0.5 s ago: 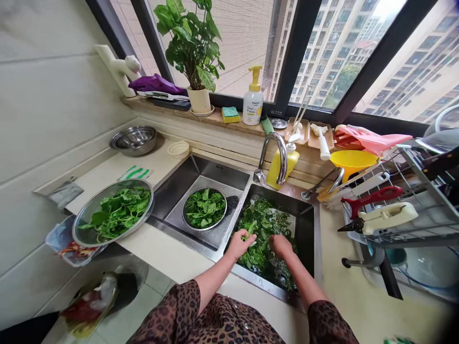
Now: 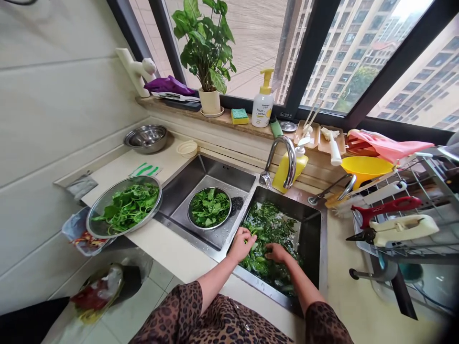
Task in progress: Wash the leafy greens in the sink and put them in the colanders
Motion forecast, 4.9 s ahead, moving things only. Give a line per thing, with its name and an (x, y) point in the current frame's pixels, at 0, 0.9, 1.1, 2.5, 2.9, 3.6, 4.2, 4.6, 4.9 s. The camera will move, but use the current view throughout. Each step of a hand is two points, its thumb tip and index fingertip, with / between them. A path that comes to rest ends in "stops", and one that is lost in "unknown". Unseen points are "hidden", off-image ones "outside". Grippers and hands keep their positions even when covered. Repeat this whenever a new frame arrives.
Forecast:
bunch of leafy greens: (248, 240) (250, 242) (247, 240) (260, 244) (252, 240) (256, 252) (254, 246) (265, 251) (267, 251)
left hand: (256, 236)/(252, 246) (260, 247)/(257, 243) (257, 241)/(255, 240) (262, 253)/(262, 243) (257, 240)/(260, 237) (261, 259)/(260, 256) (259, 246)/(256, 242) (260, 239)/(259, 237) (267, 246)/(267, 234)
right hand: (268, 253)/(266, 249) (279, 243)/(280, 239) (287, 246)/(284, 235) (274, 244)/(272, 238) (286, 240)/(286, 237) (273, 236)/(273, 233) (274, 252)/(273, 250) (288, 254)/(286, 243) (284, 253)/(282, 245)

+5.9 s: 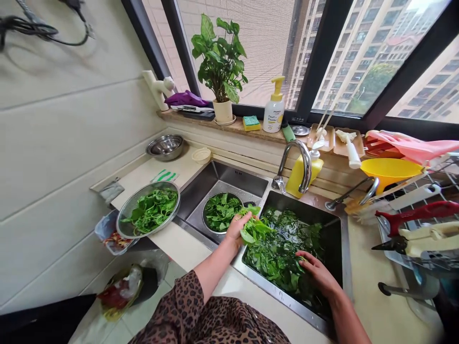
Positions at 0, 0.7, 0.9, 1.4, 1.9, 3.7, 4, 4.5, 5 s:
bunch of leafy greens: (249, 225) (216, 190) hidden hidden hidden hidden hidden hidden hidden
right hand: (300, 261)/(297, 255) (298, 258)/(294, 255) (298, 257)/(295, 254) (275, 257)/(270, 242) unknown

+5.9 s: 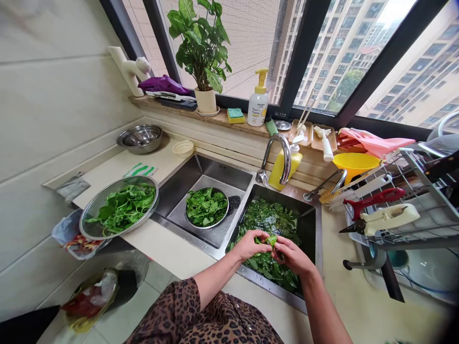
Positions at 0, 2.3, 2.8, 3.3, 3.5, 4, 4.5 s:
bunch of leafy greens: (267, 241) hidden hidden (66, 208) (154, 222) (244, 226) (245, 227)
small yellowish-green leaf: (273, 240) (18, 224) (62, 227) (78, 233) (78, 233) (78, 233) hidden
left hand: (273, 250)/(272, 241) outside (35, 225)/(25, 229) (67, 189)/(76, 198) (155, 207)/(158, 213) (254, 225)/(249, 222) unknown

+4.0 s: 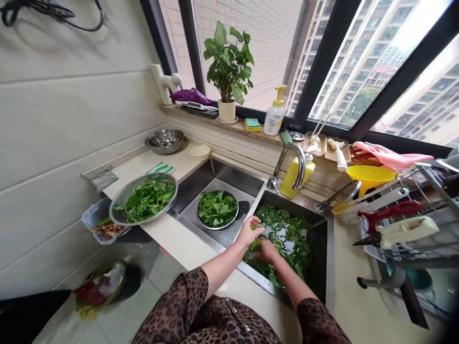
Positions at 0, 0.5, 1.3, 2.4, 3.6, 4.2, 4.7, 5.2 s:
bunch of leafy greens: (255, 228) (256, 230) (257, 233) (256, 237) (254, 240) (261, 242) (242, 225) hidden
right hand: (258, 254)/(256, 245) (282, 264)/(278, 264) (274, 245)/(273, 246) (283, 245)/(279, 244) (274, 243)/(273, 241) (271, 244)/(270, 238) (274, 246)/(273, 243) (275, 241)/(275, 241)

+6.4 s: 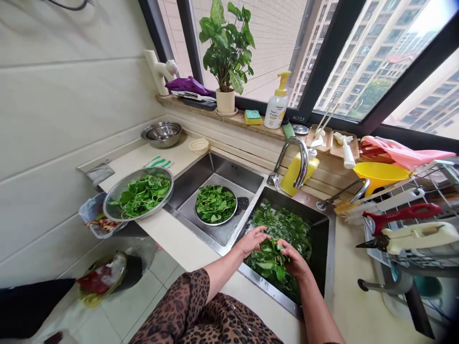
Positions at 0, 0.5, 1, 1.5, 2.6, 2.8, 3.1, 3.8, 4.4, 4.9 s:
bunch of leafy greens: (271, 260) (271, 254) (272, 251) (270, 252) (267, 257) (268, 263) (262, 250) (216, 196) (217, 198) hidden
left hand: (267, 237)/(268, 230) (266, 242)/(262, 231) (264, 235)/(261, 230) (266, 245)/(268, 244) (266, 243)/(268, 249) (266, 242)/(268, 248) (265, 238)/(265, 246) (220, 190)/(221, 189) (222, 197)/(223, 196) (234, 192)/(235, 189)
right hand: (280, 249)/(280, 250) (282, 242)/(280, 241) (281, 235)/(274, 239) (278, 240)/(272, 239) (269, 242)/(268, 247) (270, 242)/(265, 246) (273, 237)/(272, 240) (282, 242)/(281, 242) (286, 241)/(285, 242) unknown

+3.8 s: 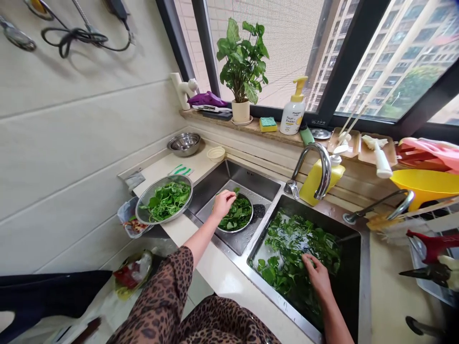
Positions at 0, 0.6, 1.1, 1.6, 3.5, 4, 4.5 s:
left hand: (235, 198)/(237, 197) (238, 204)/(239, 203) (250, 200)/(250, 196) (177, 181)/(178, 176) (110, 205)/(102, 206) (281, 263)/(285, 265) (297, 287)/(297, 244)

